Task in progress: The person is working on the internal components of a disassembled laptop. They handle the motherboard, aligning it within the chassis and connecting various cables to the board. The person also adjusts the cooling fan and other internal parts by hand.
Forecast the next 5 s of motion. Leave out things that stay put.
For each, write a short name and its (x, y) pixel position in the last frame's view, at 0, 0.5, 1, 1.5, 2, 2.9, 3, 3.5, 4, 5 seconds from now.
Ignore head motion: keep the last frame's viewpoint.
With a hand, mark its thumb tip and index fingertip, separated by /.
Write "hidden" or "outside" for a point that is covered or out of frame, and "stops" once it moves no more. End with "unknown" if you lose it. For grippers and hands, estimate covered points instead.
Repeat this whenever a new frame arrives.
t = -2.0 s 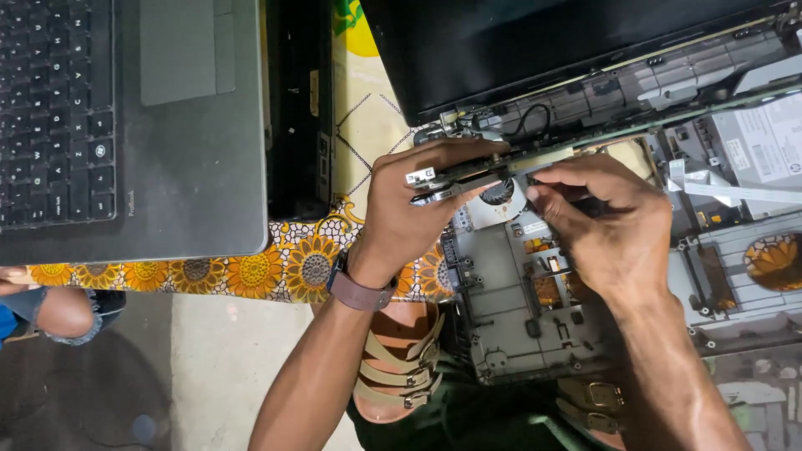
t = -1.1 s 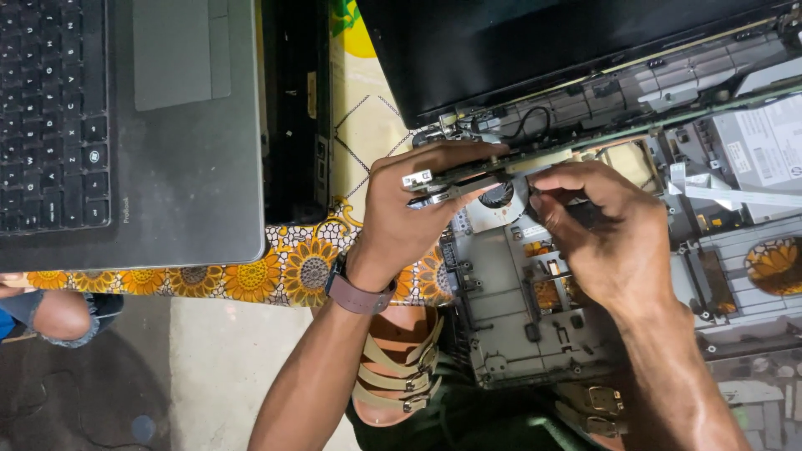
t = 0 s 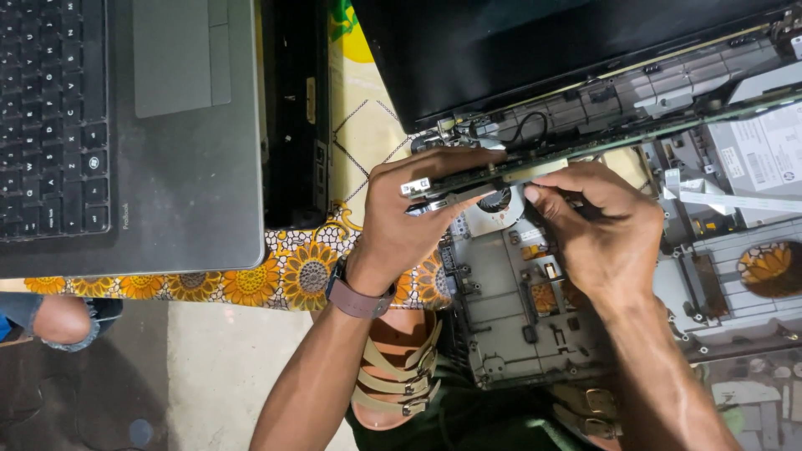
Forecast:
blue and black laptop motherboard with fan: (586, 153) (588, 148) (586, 155) (572, 179) (574, 207) (559, 219) (559, 218) (558, 221) (560, 227) (572, 223)
left hand: (495, 193)/(495, 157) (492, 191)/(495, 157) (492, 201)/(495, 160) (497, 211)/(491, 172) (495, 235)/(501, 188) (490, 229)/(497, 194) (492, 231)/(497, 194) (488, 232)/(497, 199) (456, 226)/(500, 205) (494, 228)/(503, 198)
right hand: (527, 194)/(537, 180) (529, 195)/(538, 175) (536, 193)/(544, 176) (536, 191)/(554, 233) (561, 199)/(549, 202) (557, 238)/(551, 239) (556, 239)/(550, 240) (558, 242)/(552, 243) (551, 241)/(547, 241) (549, 243)/(546, 243)

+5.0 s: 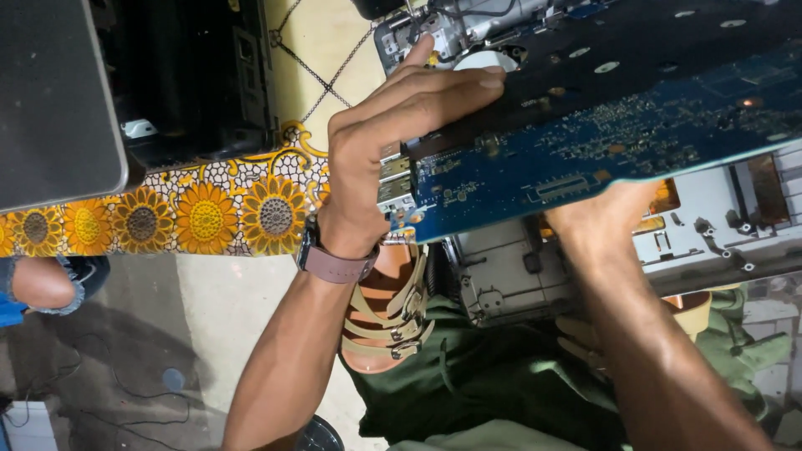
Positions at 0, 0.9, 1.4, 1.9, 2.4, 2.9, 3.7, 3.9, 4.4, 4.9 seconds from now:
blue and black laptop motherboard with fan: (589, 119) (601, 108) (602, 121) (614, 103) (615, 117) (640, 141) (587, 182) stops
left hand: (479, 137)/(490, 92) (486, 150)/(493, 88) (488, 157)/(499, 96) (496, 151)/(505, 87) (504, 168)/(508, 98) (443, 183)/(505, 125) (434, 208)/(492, 158) (431, 219)/(496, 160) (437, 250)/(494, 169) (515, 176)/(516, 130)
right hand: (557, 168)/(553, 168) (557, 165)/(556, 162) (555, 165)/(554, 162) (566, 160)/(566, 157) (586, 153)/(589, 147) (680, 166)/(684, 175) (773, 196)/(788, 146) (773, 191)/(786, 147) (752, 197)/(789, 147) (739, 205)/(786, 147)

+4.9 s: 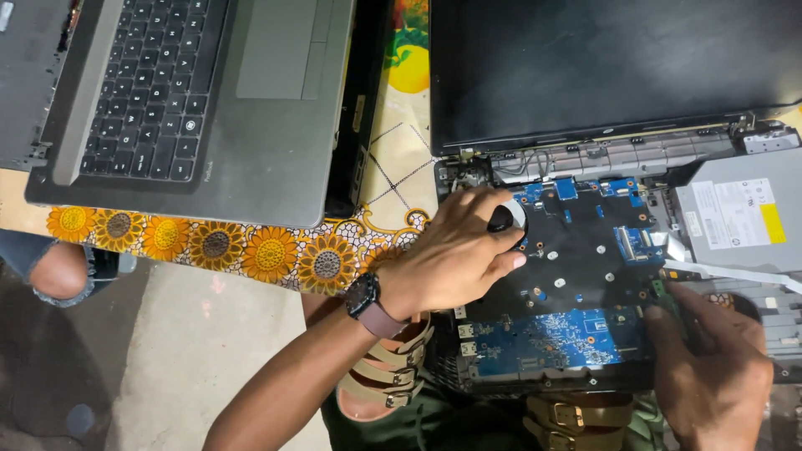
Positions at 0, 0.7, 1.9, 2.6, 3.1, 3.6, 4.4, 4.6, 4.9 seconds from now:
left hand: (517, 263)/(521, 236) (529, 247)/(525, 226) (504, 197)/(511, 190) (516, 315)/(516, 271) (624, 401)/(666, 313) (614, 374)/(686, 313) (651, 349)/(669, 310) (644, 357)/(666, 303) (659, 358)/(667, 304)
right hand: (656, 319)/(682, 287) (648, 322)/(666, 288) (519, 306)/(541, 261) (748, 343)/(742, 309) (753, 349)/(766, 323) (687, 372)/(706, 323) (690, 370)/(706, 326) (694, 370)/(712, 325) (687, 370)/(707, 323)

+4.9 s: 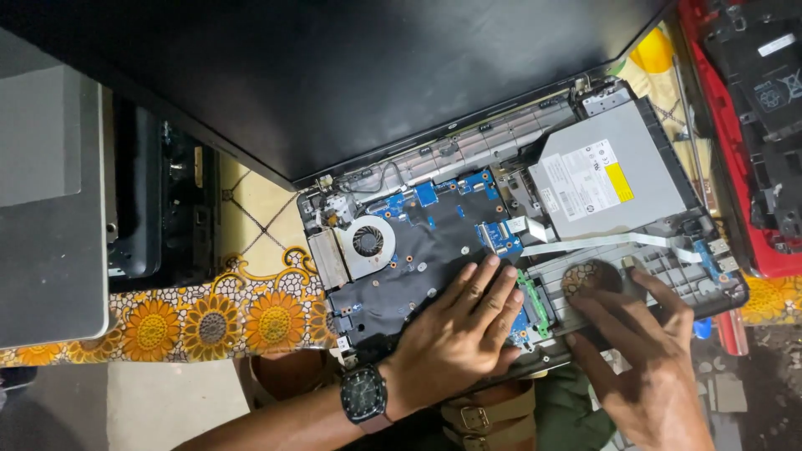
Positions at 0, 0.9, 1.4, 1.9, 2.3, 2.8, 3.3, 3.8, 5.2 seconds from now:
blue and black laptop motherboard with fan: (432, 276) (434, 276) (431, 277) (431, 278) (433, 278) (430, 277) (432, 277) (432, 281) (418, 293)
left hand: (526, 348)/(523, 292) (536, 350)/(512, 274) (522, 362)/(487, 302) (531, 354)/(503, 273) (528, 353)/(506, 271) (523, 350)/(510, 274) (526, 347)/(511, 271) (513, 333)/(516, 274) (336, 334)/(337, 350)
right hand: (570, 344)/(574, 296) (569, 338)/(575, 296) (563, 340)/(572, 296) (553, 357)/(568, 291) (547, 350)/(566, 296) (540, 352)/(562, 299) (552, 356)/(565, 295) (540, 346)/(562, 295) unknown

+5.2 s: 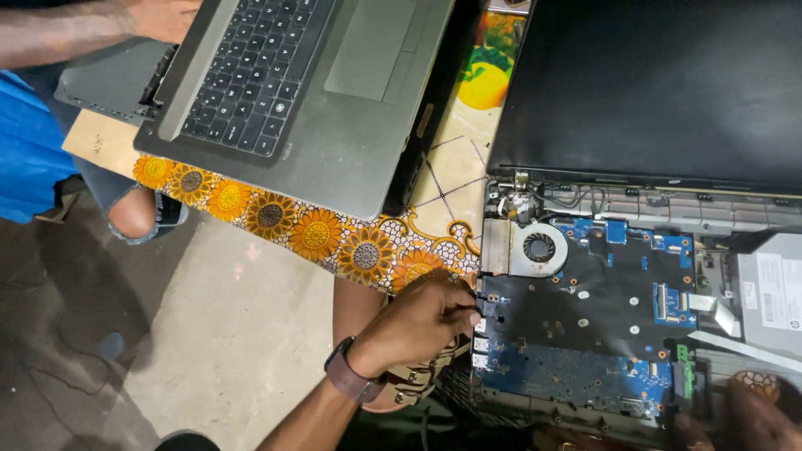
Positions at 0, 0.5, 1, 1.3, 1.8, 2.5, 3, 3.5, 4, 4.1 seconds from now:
left hand: (478, 317)/(472, 330) (475, 293)/(475, 292) (475, 291)/(472, 292) (477, 287)/(474, 292) (474, 285)/(477, 285) (472, 292)/(476, 292) (525, 428)/(547, 339) (528, 384)/(530, 369) (537, 404)/(534, 378) (530, 406)/(530, 376)

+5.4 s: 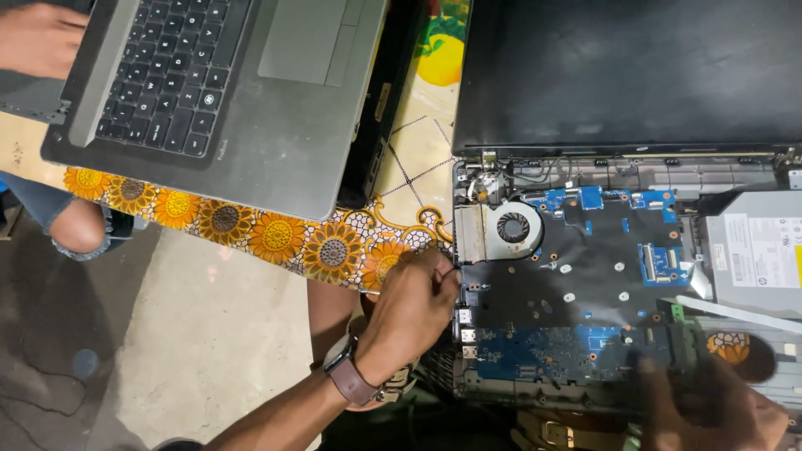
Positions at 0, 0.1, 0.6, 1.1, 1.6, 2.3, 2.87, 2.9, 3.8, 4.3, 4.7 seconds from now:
left hand: (451, 280)/(450, 287) (451, 282)/(455, 287) (459, 281)/(457, 282) (458, 281)/(456, 280) (459, 283)/(455, 281) (457, 281)/(452, 285) (463, 323)/(454, 273) (463, 322)/(454, 272) (469, 341)/(454, 269) (474, 339)/(453, 271) (482, 338)/(448, 256)
right hand: (644, 359)/(688, 362) (637, 355)/(698, 358) (690, 363)/(684, 374) (709, 365)/(706, 358) (705, 362)/(695, 348) (685, 357)/(704, 365) (673, 357)/(685, 367) (671, 357)/(682, 370) (663, 356)/(687, 363) (665, 386)/(676, 364) (663, 388)/(680, 365)

